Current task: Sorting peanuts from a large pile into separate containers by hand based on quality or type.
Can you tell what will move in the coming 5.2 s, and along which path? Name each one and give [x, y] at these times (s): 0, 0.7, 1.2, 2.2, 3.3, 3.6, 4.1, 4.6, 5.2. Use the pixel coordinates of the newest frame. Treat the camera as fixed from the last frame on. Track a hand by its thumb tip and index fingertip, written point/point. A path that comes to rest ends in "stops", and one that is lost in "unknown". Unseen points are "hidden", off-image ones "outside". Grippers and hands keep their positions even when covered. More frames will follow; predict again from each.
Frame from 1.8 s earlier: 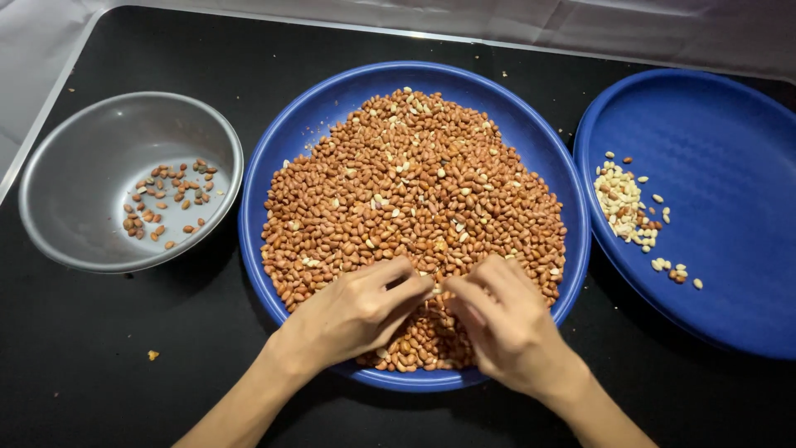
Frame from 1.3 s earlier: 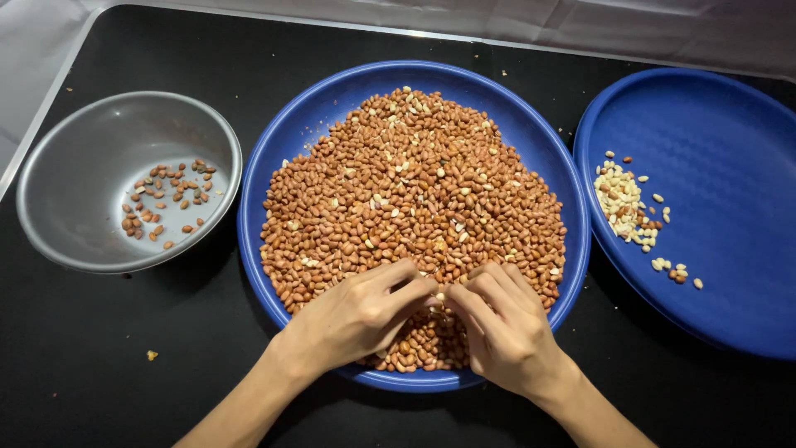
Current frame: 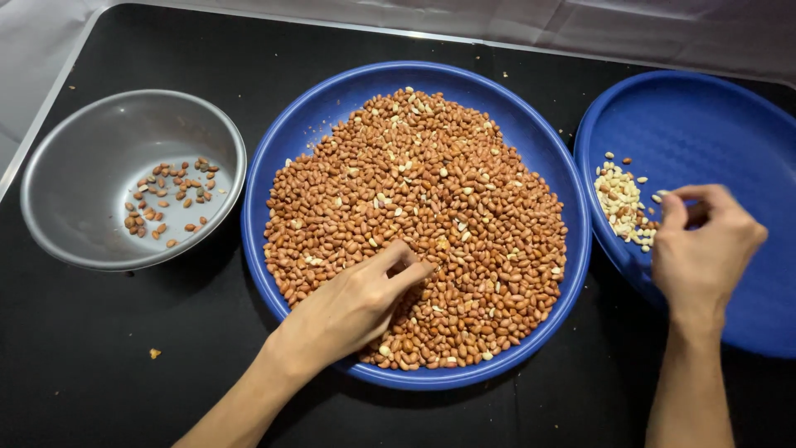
left hand: [400, 292]/[431, 274] [368, 237]/[375, 234] [367, 228]/[372, 226] [336, 203]/[333, 205] [333, 207]/[334, 208] [335, 211]/[344, 204] [341, 222]/[347, 216] [342, 226]/[350, 216] [392, 262]/[406, 252]
right hand: [673, 194]/[670, 197] [387, 378]/[318, 341] [418, 281]/[378, 273] [380, 326]/[350, 308] [467, 218]/[440, 216] [307, 416]/[319, 405] [278, 425]/[252, 409] [274, 427]/[276, 419] [473, 261]/[449, 252]

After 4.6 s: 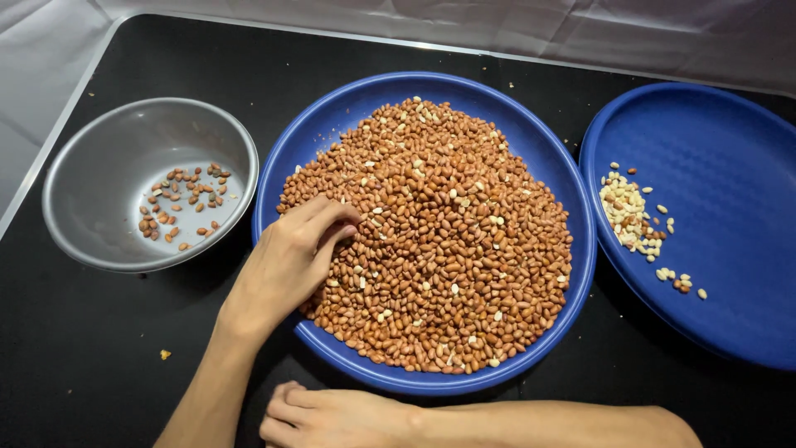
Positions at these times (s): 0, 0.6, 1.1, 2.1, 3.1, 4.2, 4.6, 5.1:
left hand: [350, 232]/[358, 222] [399, 268]/[412, 258] [413, 286]/[438, 272] [400, 256]/[393, 246] [408, 264]/[452, 245] [398, 264]/[431, 247] [395, 261]/[431, 235] [388, 259]/[423, 246]
right hand: [280, 430]/[282, 422] [479, 268]/[455, 259] [476, 284]/[443, 278] [512, 244]/[504, 240] [489, 257]/[481, 257] [501, 253]/[487, 251] [500, 251]/[487, 250] [509, 245]/[500, 244]

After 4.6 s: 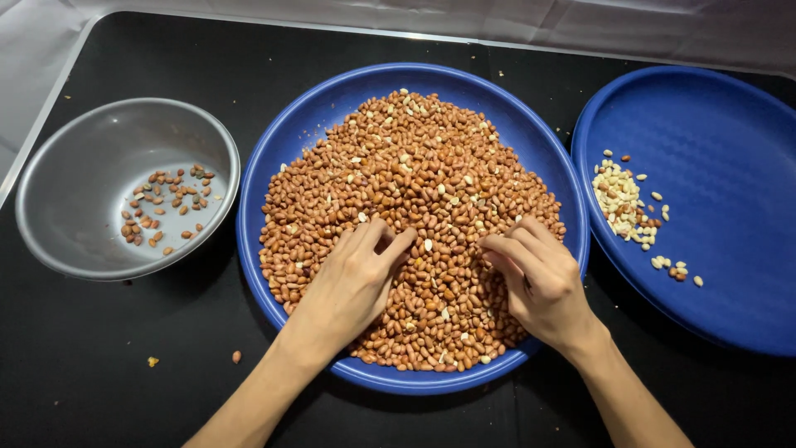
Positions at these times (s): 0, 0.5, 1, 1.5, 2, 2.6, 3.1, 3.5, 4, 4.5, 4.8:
left hand: [383, 260]/[419, 233] [376, 258]/[412, 244] [377, 261]/[414, 244] [392, 269]/[417, 245] [399, 267]/[413, 252] [404, 277]/[421, 260] [397, 287]/[428, 268] [401, 294]/[438, 269] [417, 302]/[441, 275] [398, 293]/[433, 267] [419, 283]/[434, 266]
right hand: [489, 247]/[475, 246] [498, 241]/[488, 241] [496, 245]/[483, 245] [499, 243]/[496, 248] [489, 250]/[479, 253] [477, 263]/[465, 264] [473, 266]/[459, 262] [467, 268]/[457, 264] [476, 270]/[458, 269] [483, 262]/[475, 263] [484, 255]/[470, 266]

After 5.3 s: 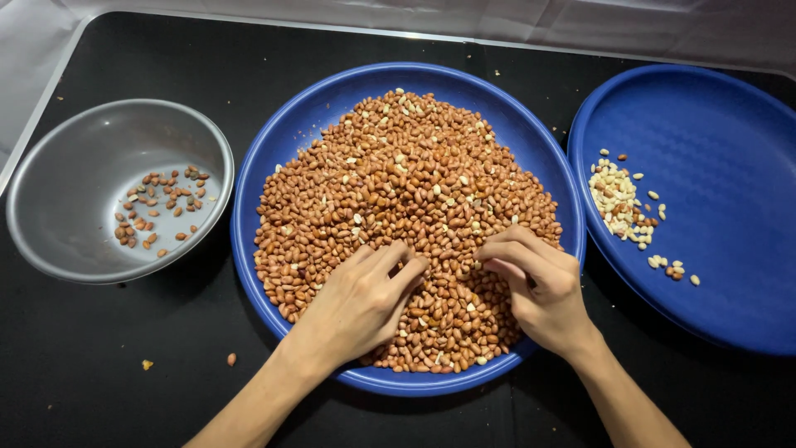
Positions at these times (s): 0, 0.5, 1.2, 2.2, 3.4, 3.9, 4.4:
left hand: [404, 284]/[427, 270] [400, 288]/[431, 279] [399, 294]/[421, 287] [408, 287]/[412, 287] [411, 279]/[422, 264] [412, 289]/[435, 267] [431, 289]/[426, 279]
right hand: [488, 252]/[471, 261] [488, 255]/[474, 265] [490, 262]/[484, 261] [666, 189]/[656, 187] [489, 268]/[473, 268] [479, 270]/[463, 277] [468, 289]/[456, 288]

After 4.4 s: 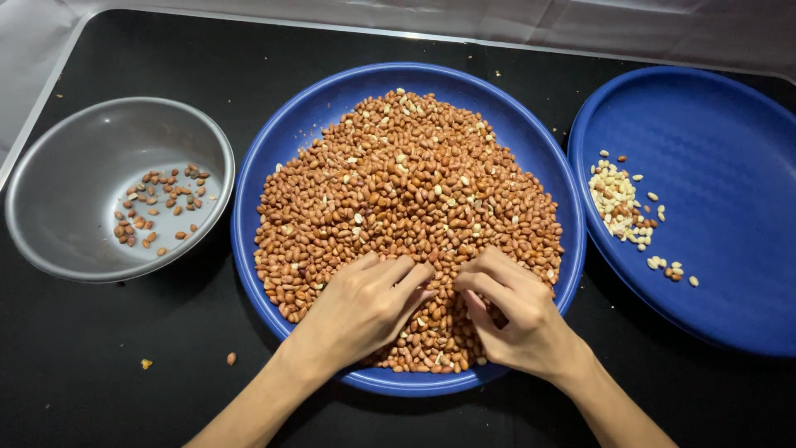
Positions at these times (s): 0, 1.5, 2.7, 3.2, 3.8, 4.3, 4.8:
left hand: [432, 290]/[427, 279] [403, 280]/[435, 259] [386, 309]/[411, 297] [397, 289]/[412, 272] [371, 290]/[413, 262] [369, 280]/[410, 256] [381, 276]/[411, 263]
right hand: [468, 290]/[457, 289] [480, 261]/[476, 262] [502, 249]/[500, 254] [503, 252]/[499, 252] [604, 210]/[600, 211] [581, 231]/[555, 215] [479, 244]/[471, 232]

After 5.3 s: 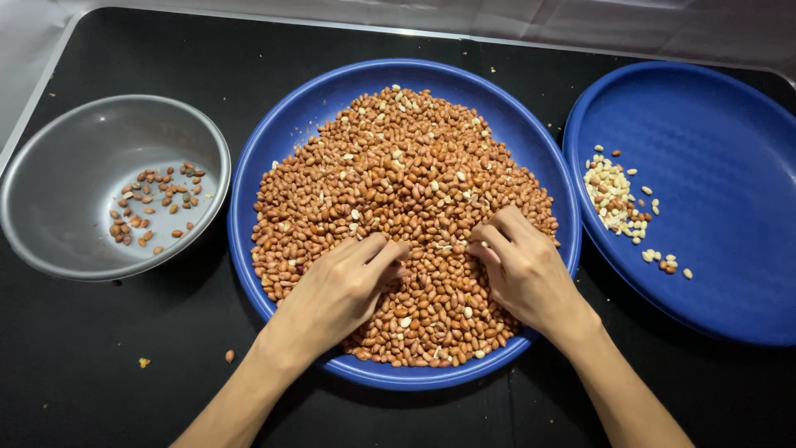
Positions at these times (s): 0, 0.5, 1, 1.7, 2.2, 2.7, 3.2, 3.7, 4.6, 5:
left hand: [387, 267]/[410, 254] [379, 262]/[404, 253] [359, 251]/[391, 235] [377, 263]/[381, 243] [372, 266]/[368, 265] [385, 294]/[396, 291] [392, 304]/[401, 304] [406, 321]/[397, 314] [388, 321]/[412, 314] [411, 316]/[412, 319]
right hand: [470, 242]/[469, 243] [476, 244]/[458, 240] [500, 237]/[479, 239] [598, 202]/[584, 183] [484, 260]/[471, 257] [478, 266]/[464, 264] [475, 266]/[466, 264] [471, 314]/[453, 307] [522, 250]/[512, 248] [623, 192]/[617, 191]

